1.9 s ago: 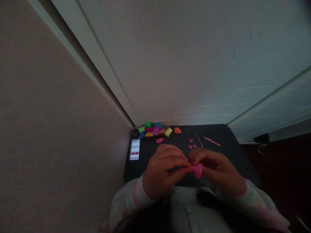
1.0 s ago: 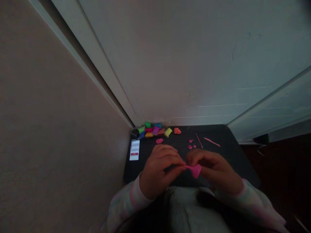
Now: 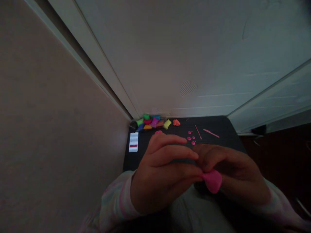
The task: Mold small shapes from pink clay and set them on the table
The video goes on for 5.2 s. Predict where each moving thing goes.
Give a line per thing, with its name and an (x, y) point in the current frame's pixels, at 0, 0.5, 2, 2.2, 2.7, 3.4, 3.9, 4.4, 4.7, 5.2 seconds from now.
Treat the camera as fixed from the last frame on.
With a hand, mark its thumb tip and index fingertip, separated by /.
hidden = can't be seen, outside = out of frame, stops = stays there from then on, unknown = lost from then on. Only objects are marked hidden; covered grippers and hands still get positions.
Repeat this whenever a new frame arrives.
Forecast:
pink clay piece with a thin stem: (212, 181) (211, 178) (202, 180) (202, 180) (204, 181) (206, 185) (208, 189) (211, 193) (212, 193) (203, 164)
left hand: (198, 176)/(201, 174) (199, 174)/(201, 171) (195, 176)/(198, 176) (196, 176)/(197, 176) (197, 179)/(196, 177) (196, 184)/(197, 176) (193, 182)/(195, 184) (191, 185)/(193, 185) (191, 186)/(193, 181) (193, 173)/(190, 158)
right hand: (208, 177)/(205, 174) (206, 175)/(204, 175) (200, 178)/(198, 178) (200, 177)/(198, 177) (199, 179)/(200, 177) (203, 183)/(204, 182) (205, 187)/(205, 185) (208, 191)/(208, 189) (210, 192)/(209, 189) (202, 164)/(201, 161)

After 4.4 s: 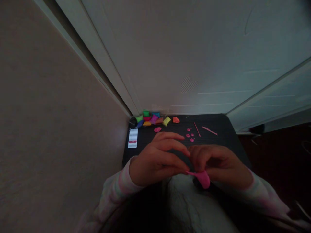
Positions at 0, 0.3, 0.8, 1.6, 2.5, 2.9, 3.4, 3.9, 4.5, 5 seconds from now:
pink clay piece with a thin stem: (203, 179) (205, 179) (198, 155) (193, 152) (192, 155) (192, 156) (193, 157) (193, 157) (195, 156) (196, 154)
left hand: (186, 173)/(187, 173) (186, 174)/(188, 170) (188, 163)/(186, 149) (182, 152)/(183, 152) (184, 156)/(186, 155) (187, 158)/(188, 154) (188, 160)/(188, 155) (186, 159)/(188, 158) (186, 157)/(186, 154) (186, 158)/(184, 151)
right hand: (201, 177)/(200, 175) (202, 178)/(201, 176) (197, 154)/(197, 152) (190, 152)/(189, 151) (189, 155)/(189, 155) (189, 156)/(189, 155) (190, 158)/(189, 155) (190, 157)/(189, 157) (192, 156)/(191, 155) (191, 153)/(192, 153)

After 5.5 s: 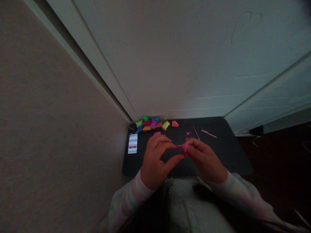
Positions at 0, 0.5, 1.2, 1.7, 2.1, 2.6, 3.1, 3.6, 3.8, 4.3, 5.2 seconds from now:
pink clay piece with a thin stem: (185, 146) (176, 144) (178, 142) (182, 144) (181, 145) (179, 147) stops
left hand: (182, 156)/(176, 149) (173, 146)/(174, 148) (174, 145)/(174, 148) (174, 149)/(176, 148) (173, 152)/(175, 152) (175, 153)/(176, 151) (174, 154)/(176, 152) (175, 152)/(177, 151) (174, 152)/(176, 150) (174, 153)/(177, 150) (172, 150)/(174, 151)
right hand: (184, 146)/(185, 150) (180, 150)/(180, 150) (180, 145)/(178, 147) (190, 150)/(189, 150) (187, 150)/(186, 151) (185, 152)/(184, 152) (183, 154)/(182, 151) (183, 152)/(181, 151) (181, 152)/(184, 146) (184, 151)/(185, 151) (183, 150)/(183, 147)

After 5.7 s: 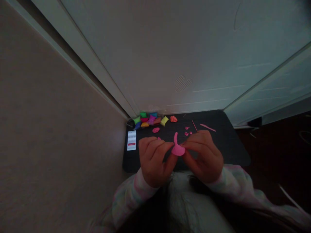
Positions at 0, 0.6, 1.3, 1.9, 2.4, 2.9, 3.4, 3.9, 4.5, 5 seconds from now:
pink clay piece with a thin stem: (178, 149) (180, 155) (180, 158) (178, 158) (178, 156) (178, 155) (178, 156) (179, 154) (177, 153) (178, 152)
left hand: (173, 150)/(173, 147) (174, 156)/(177, 148) (174, 158)/(176, 157) (173, 155)/(176, 155) (174, 153)/(176, 153) (175, 154)/(177, 152) (176, 153)/(178, 153) (175, 152)/(178, 151) (174, 150)/(177, 150) (174, 149)/(178, 146)
right hand: (182, 149)/(181, 148) (183, 152)/(182, 153) (183, 154)/(181, 155) (182, 156)/(181, 157) (181, 155)/(181, 158) (181, 155)/(180, 158) (184, 153)/(179, 156) (183, 153)/(179, 154) (183, 152)/(180, 154) (182, 149)/(180, 150)

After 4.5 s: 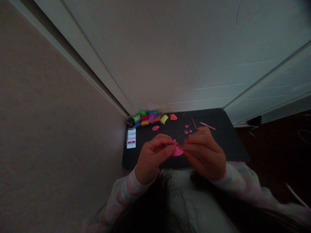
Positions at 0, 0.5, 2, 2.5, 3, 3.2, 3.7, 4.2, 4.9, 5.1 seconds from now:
pink clay piece with a thin stem: (177, 150) (177, 149) (176, 150) (176, 151) (176, 151) (176, 151) (176, 152) (182, 159) (182, 156) (183, 155)
left hand: (174, 147)/(177, 147) (174, 146)/(177, 142) (173, 146)/(174, 142) (172, 147)/(174, 141) (172, 148)/(172, 141) (171, 147)/(173, 145) (171, 147)/(173, 145) (175, 149)/(178, 145) stops
right hand: (183, 148)/(180, 151) (182, 146)/(180, 147) (180, 148)/(178, 148) (179, 149)/(178, 149) (179, 149)/(178, 149) (179, 149)/(178, 149) (179, 149)/(177, 149) (180, 160)/(182, 160) (180, 156)/(181, 157) (180, 155)/(182, 155)

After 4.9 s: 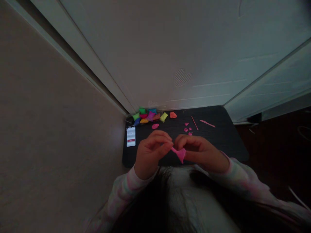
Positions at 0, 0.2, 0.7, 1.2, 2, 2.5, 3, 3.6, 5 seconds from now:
pink clay piece with a thin stem: (181, 154) (182, 153) (182, 152) (182, 152) (180, 150) (185, 148) (182, 150) (180, 152) (181, 154)
left hand: (172, 146)/(174, 145) (175, 148)/(176, 144) (177, 151)/(178, 145) (177, 150)/(178, 145) (177, 152)/(178, 149) (178, 152)/(179, 146) (179, 155)/(179, 150) (177, 160)/(177, 154) (169, 159)/(172, 157)
right hand: (179, 154)/(180, 155) (179, 153)/(181, 153) (179, 153)/(181, 152) (179, 153)/(181, 152) (177, 152)/(178, 150) (181, 149)/(181, 147) (178, 150)/(178, 152) (178, 151)/(176, 155) (180, 153)/(178, 157)

